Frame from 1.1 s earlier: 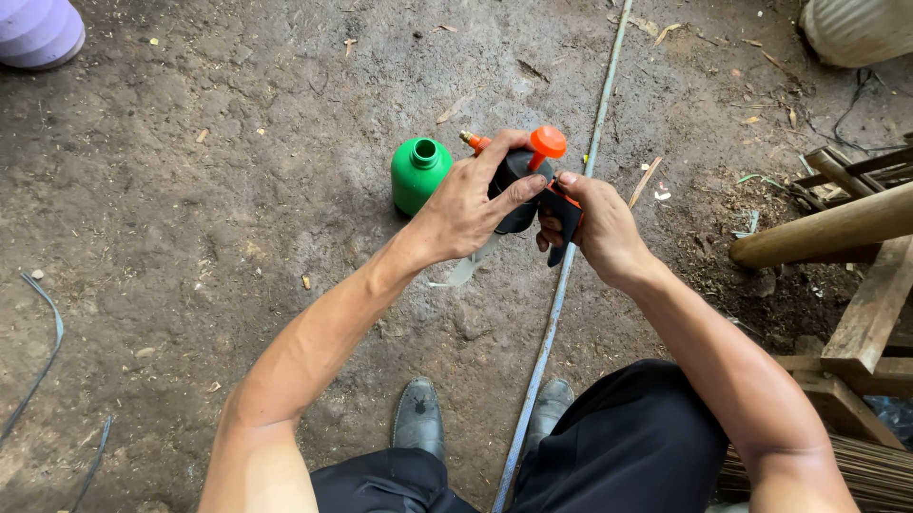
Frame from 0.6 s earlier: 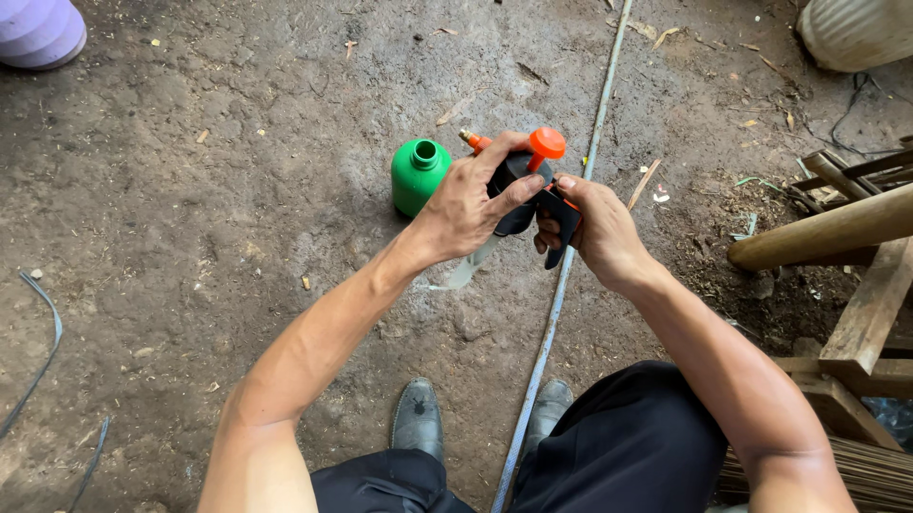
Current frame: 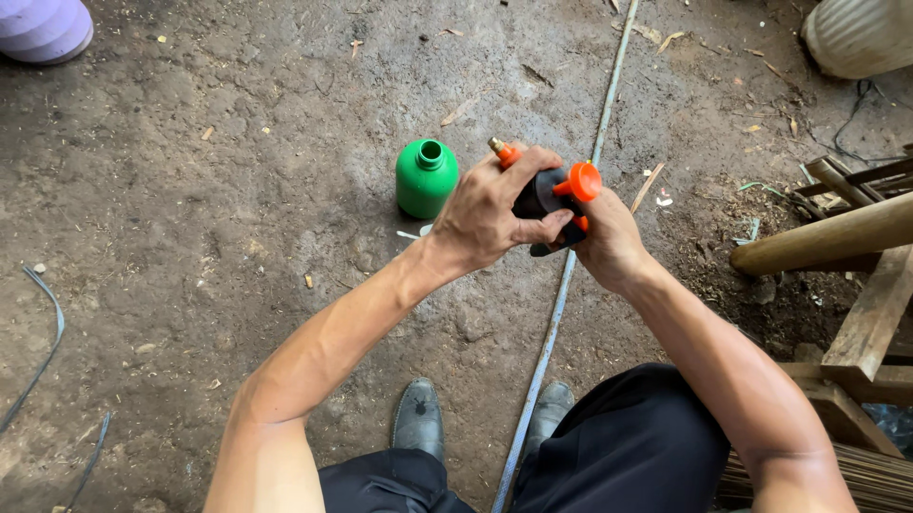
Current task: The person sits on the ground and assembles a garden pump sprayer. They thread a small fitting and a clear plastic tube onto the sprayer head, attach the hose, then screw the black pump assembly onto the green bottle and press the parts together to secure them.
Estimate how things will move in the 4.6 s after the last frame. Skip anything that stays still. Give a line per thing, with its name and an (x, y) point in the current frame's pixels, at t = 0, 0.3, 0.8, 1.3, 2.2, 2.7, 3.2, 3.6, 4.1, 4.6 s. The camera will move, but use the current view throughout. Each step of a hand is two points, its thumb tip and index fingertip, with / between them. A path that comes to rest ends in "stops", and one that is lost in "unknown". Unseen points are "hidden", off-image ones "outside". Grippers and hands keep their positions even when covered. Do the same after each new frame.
black and orange sprayer head: (544, 197) (545, 190) (546, 183) (609, 146) (615, 139) (618, 140) (597, 147) (581, 155) (601, 148) (610, 144)
translucent plastic pump cylinder: hidden hidden hidden (522, 181) (523, 181) (528, 177) (532, 182) (540, 180) (546, 190) (560, 180)
left hand: (570, 222)/(555, 166) (571, 212)/(562, 164) (560, 193)/(563, 153) (533, 192)/(518, 175) (534, 192)/(516, 182) (540, 186)/(520, 183) (540, 193)/(525, 189) (552, 190)/(537, 184) (547, 199)/(541, 199) (564, 195)/(544, 202)
right hand: (582, 182)/(553, 193) (586, 178)/(553, 181) (558, 194)/(552, 158) (652, 135)/(628, 115) (670, 127)/(688, 84) (679, 124)/(682, 90) (650, 132)/(656, 96) (629, 140)/(630, 108) (653, 124)/(636, 98) (659, 123)/(632, 103)

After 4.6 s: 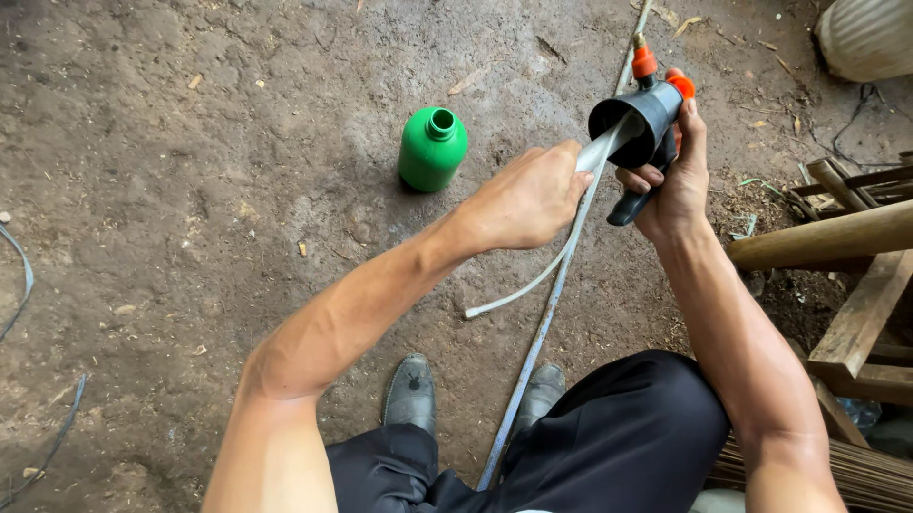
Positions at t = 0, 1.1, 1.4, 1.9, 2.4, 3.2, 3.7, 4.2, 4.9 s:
black and orange sprayer head: (638, 124) (635, 121) (616, 146) (607, 155) (584, 168) (611, 163) (580, 166) (584, 166) (574, 162)
translucent plastic pump cylinder: (589, 157) (587, 152) (537, 165) (537, 175) (507, 174) (513, 165) (527, 173) (529, 174) (522, 172)
left hand: (592, 173)/(568, 179) (578, 172)/(574, 161) (559, 177)/(538, 180) (550, 188)/(520, 195) (522, 197)/(501, 187) (524, 181)/(505, 167) (562, 215)/(561, 140) (569, 211)/(564, 136) (560, 208)/(554, 136)
right hand: (693, 104)/(665, 81) (702, 103)/(679, 81) (682, 115)/(659, 114) (654, 119)/(632, 119) (621, 155)/(609, 143) (640, 174)/(629, 131) (601, 190)/(598, 145) (620, 152)/(610, 136) (597, 182)/(605, 133)

